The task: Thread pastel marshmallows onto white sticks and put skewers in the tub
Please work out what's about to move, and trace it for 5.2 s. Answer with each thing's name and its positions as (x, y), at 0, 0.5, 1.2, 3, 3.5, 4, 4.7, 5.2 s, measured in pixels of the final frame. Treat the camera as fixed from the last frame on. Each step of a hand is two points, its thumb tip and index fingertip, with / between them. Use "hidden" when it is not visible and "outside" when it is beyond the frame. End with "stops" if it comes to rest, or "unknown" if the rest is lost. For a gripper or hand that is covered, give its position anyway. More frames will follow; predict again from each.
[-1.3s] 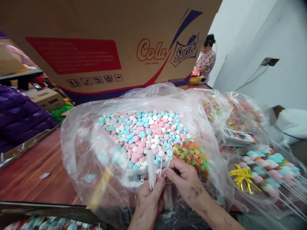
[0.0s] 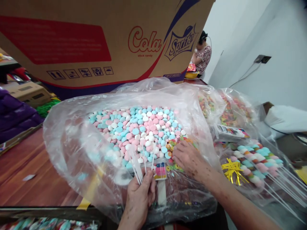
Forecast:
right hand: (174, 155)/(175, 159) (173, 152)/(171, 153) (170, 145)/(169, 148) unknown

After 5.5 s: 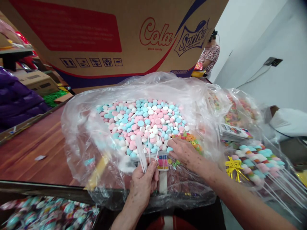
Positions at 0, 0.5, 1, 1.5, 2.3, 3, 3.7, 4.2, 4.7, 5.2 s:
bundle of white sticks: (141, 156) (144, 156) (144, 156) (144, 156) (146, 158) (154, 158) (153, 158) (150, 159) (151, 160) (148, 158)
white skewer stick: (157, 152) (159, 152) (160, 151) (160, 152) (161, 152) (167, 153) (168, 154) (166, 153) (165, 154) (156, 163)
blue marshmallow: hidden hidden hidden hidden (173, 142) (177, 135) (176, 137) (173, 137) (172, 140) (158, 157)
left hand: (157, 159)/(157, 166) (158, 160)/(158, 168) (158, 161)/(158, 169) (158, 161)/(158, 171) (159, 161)/(158, 173) (162, 164)/(162, 175) (162, 165)/(164, 168) (161, 164)/(162, 168) (161, 164)/(161, 168) (159, 163)/(159, 171)
right hand: (173, 151)/(169, 150) (171, 152)/(169, 154) (172, 152)/(168, 155) (171, 152)/(164, 152) (174, 145)/(169, 142) (177, 137)/(175, 132) (176, 138)/(173, 134) (177, 137)/(172, 134) (175, 141)/(168, 135) (165, 155)/(158, 150)

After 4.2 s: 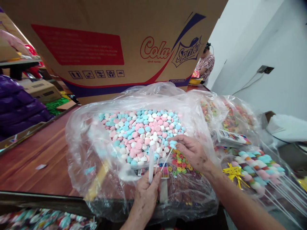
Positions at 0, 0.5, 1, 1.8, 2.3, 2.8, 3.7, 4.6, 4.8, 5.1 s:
bundle of white sticks: (151, 167) (151, 168) (149, 166) (149, 163) (149, 164) (155, 166) (158, 167) (144, 166) stops
white skewer stick: (166, 160) (166, 161) (157, 170) (160, 168) (161, 167) (168, 161) (170, 162) (157, 159) stops
blue marshmallow: (173, 144) (172, 147) (158, 165) (161, 163) (162, 163) (165, 166) (167, 168) (157, 162) stops
green gummy ring: hidden hidden hidden hidden hidden (176, 145) (174, 145) (158, 155) stops
left hand: (162, 172)/(162, 176) (161, 172)/(162, 176) (160, 171)/(160, 179) (161, 170)/(160, 170) (160, 170)/(160, 171) (163, 173)/(164, 176) (164, 175)/(167, 179) (159, 168)/(157, 169) stops
right hand: (177, 145)/(171, 142) (175, 148)/(168, 142) (166, 162)/(158, 157) (175, 168)/(175, 170) (174, 171)/(172, 171) (180, 152)/(180, 150) (178, 152)/(174, 150) (169, 145)/(167, 143) (170, 145)/(167, 145) (169, 150)/(165, 150)

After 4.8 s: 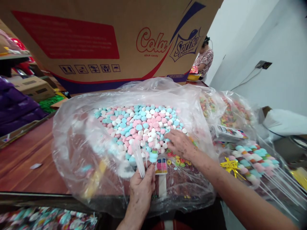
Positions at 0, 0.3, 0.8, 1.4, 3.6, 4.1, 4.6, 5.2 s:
bundle of white sticks: (140, 162) (140, 162) (141, 162) (143, 162) (150, 161) (149, 162) (145, 161) (143, 161)
white skewer stick: (153, 155) (154, 155) (155, 155) (157, 155) (162, 154) (161, 157) (157, 156) (156, 155)
blue marshmallow: (153, 158) (153, 157) (154, 157) (156, 159) (160, 160) (160, 161) (156, 160) (155, 159)
green gummy ring: (154, 151) (155, 151) (156, 152) (158, 153) (162, 154) (162, 156) (158, 155) (156, 153)
blue marshmallow: hidden hidden hidden (165, 145) (167, 142) (163, 149) (159, 151) (157, 149)
left hand: (156, 164)/(153, 164) (156, 164)/(154, 164) (156, 165)/(153, 164) (157, 165)/(155, 168) (161, 166)/(160, 171) (161, 167)/(159, 171) (158, 165)/(157, 164) (157, 164)/(154, 165)
right hand: (168, 142)/(165, 142) (167, 147)/(163, 146) (161, 151)/(157, 147) (164, 148)/(161, 144) (174, 142)/(166, 137) (171, 147)/(162, 141) (173, 141)/(167, 136) (170, 156)/(165, 155)

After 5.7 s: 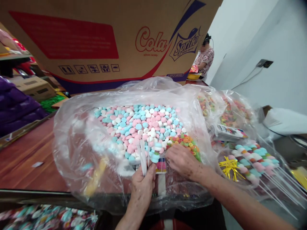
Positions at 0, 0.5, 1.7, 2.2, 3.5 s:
bundle of white sticks: (143, 159) (152, 160) (151, 160) (152, 161) (146, 159)
white skewer stick: (156, 154) (163, 156) (161, 156) (162, 156) (157, 156)
blue marshmallow: (155, 158) (161, 162) (160, 161) (160, 161) (156, 159)
green gummy ring: (156, 153) (163, 156) (161, 155) (162, 156) (158, 155)
blue marshmallow: (157, 149) (165, 152) (163, 152) (163, 152) (159, 151)
left hand: (157, 163)/(155, 166) (162, 167)/(159, 177) (161, 166)/(160, 174) (161, 166)/(163, 166) (157, 163)/(155, 168)
right hand: (169, 156)/(168, 160) (172, 140)/(172, 138) (171, 145)/(165, 142) (170, 146)/(164, 141) (169, 149)/(158, 143)

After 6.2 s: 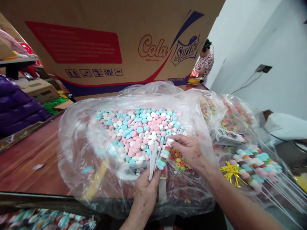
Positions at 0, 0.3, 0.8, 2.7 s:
bundle of white sticks: (153, 163) (152, 163) (151, 163) (144, 160)
pale pink marshmallow: (170, 142) (168, 144) (164, 148) hidden
left hand: (160, 170)/(162, 178) (161, 169)/(162, 177) (161, 169)/(162, 173) (159, 163)/(159, 164)
right hand: (171, 144)/(168, 140) (170, 147)/(166, 142) (168, 150)/(161, 146) (255, 153)/(250, 149)

